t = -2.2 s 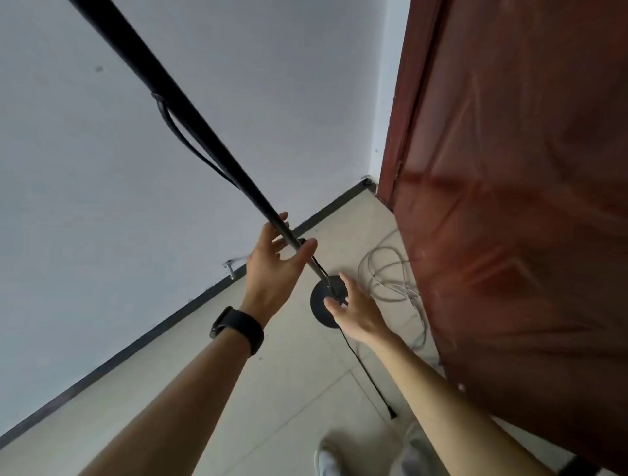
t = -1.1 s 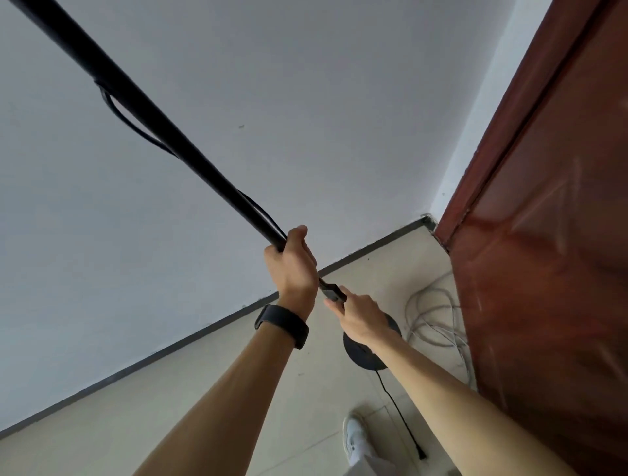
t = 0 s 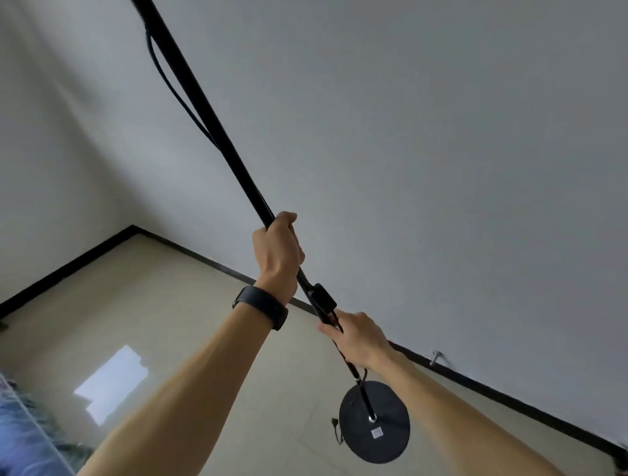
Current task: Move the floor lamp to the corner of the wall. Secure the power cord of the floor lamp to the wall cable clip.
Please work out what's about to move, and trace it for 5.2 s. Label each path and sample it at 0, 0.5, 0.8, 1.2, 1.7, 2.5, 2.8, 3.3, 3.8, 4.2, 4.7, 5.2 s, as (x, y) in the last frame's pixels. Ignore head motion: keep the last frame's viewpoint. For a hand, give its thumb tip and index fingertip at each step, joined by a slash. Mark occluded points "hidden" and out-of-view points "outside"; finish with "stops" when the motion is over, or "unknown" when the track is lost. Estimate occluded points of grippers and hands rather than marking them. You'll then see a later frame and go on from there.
black floor lamp: (265, 214) (103, 157) (62, 140) (30, 127) (17, 125) (36, 138) (57, 151) (75, 157) (91, 177) (93, 183) stops
black lamp power cord: (364, 374) (247, 300) (209, 262) (170, 228) (132, 203) (115, 196) (117, 203) (119, 202) (118, 201) (129, 211) (136, 195) (133, 186)
left hand: (292, 222)/(283, 239) (135, 163)/(122, 176) (89, 146)/(81, 156) (52, 134)/(47, 141) (34, 133)/(29, 135) (44, 142)/(44, 143) (61, 153)/(63, 154) (79, 157)/(83, 159) (100, 181)/(102, 182) (119, 201)/(109, 199) (128, 190)/(130, 191) (126, 186)/(128, 187)
right hand: (319, 322)/(331, 330) (184, 252)/(195, 260) (146, 227)/(155, 231) (109, 202)/(120, 207) (78, 182)/(88, 188) (79, 178)/(86, 182) (89, 185)/(95, 188) (100, 188)/(104, 188) (112, 205)/(114, 202) (129, 212)/(130, 216) (137, 197)/(138, 199) (132, 184)/(133, 185)

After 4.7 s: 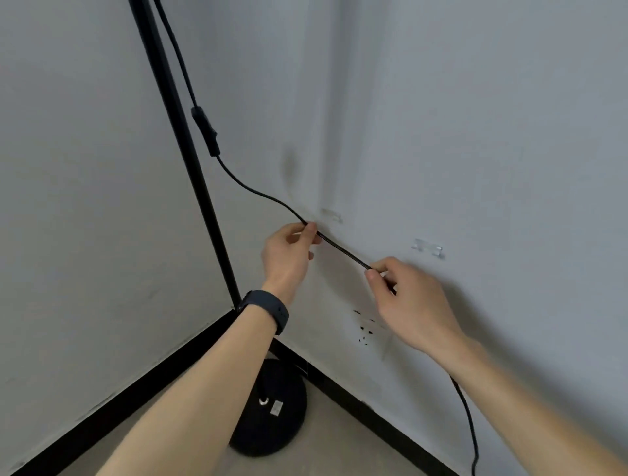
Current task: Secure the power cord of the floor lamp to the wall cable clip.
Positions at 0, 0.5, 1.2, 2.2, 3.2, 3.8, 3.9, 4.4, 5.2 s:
black lamp power cord: (345, 252) (342, 211) (375, 267) (426, 245) (444, 290) (438, 317) (446, 324) (447, 311) (462, 325)
left hand: (309, 222)/(313, 228) (303, 206)/(304, 210) (369, 234)/(371, 249) (401, 234)/(397, 252) (448, 299)/(451, 307) (430, 306)/(424, 304) (438, 308)/(433, 307) (388, 391)/(398, 372) (371, 404)/(372, 409)
right hand: (372, 270)/(368, 277) (371, 203)/(367, 205) (377, 285)/(373, 265) (456, 240)/(455, 244) (443, 326)/(433, 359) (461, 345)/(450, 375) (461, 355)/(451, 379) (428, 367)/(415, 374) (383, 398)/(378, 408)

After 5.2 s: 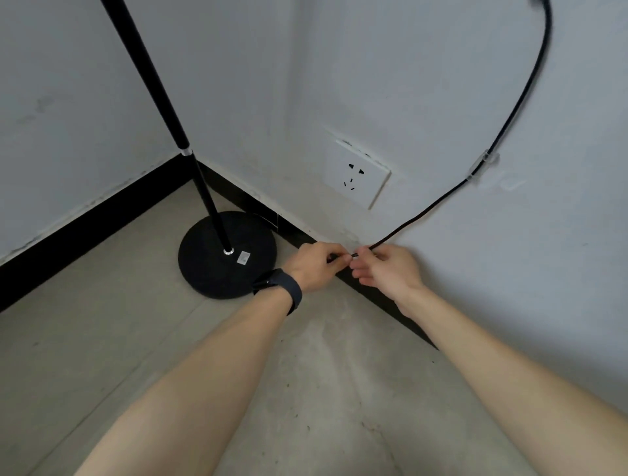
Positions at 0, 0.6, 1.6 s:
black lamp power cord: (476, 171) (472, 188) (465, 193)
left hand: (348, 254)/(347, 260) (311, 235)/(310, 237) (312, 218)/(300, 218)
right hand: (363, 249)/(357, 257) (362, 240)/(357, 244) (387, 265)/(374, 274)

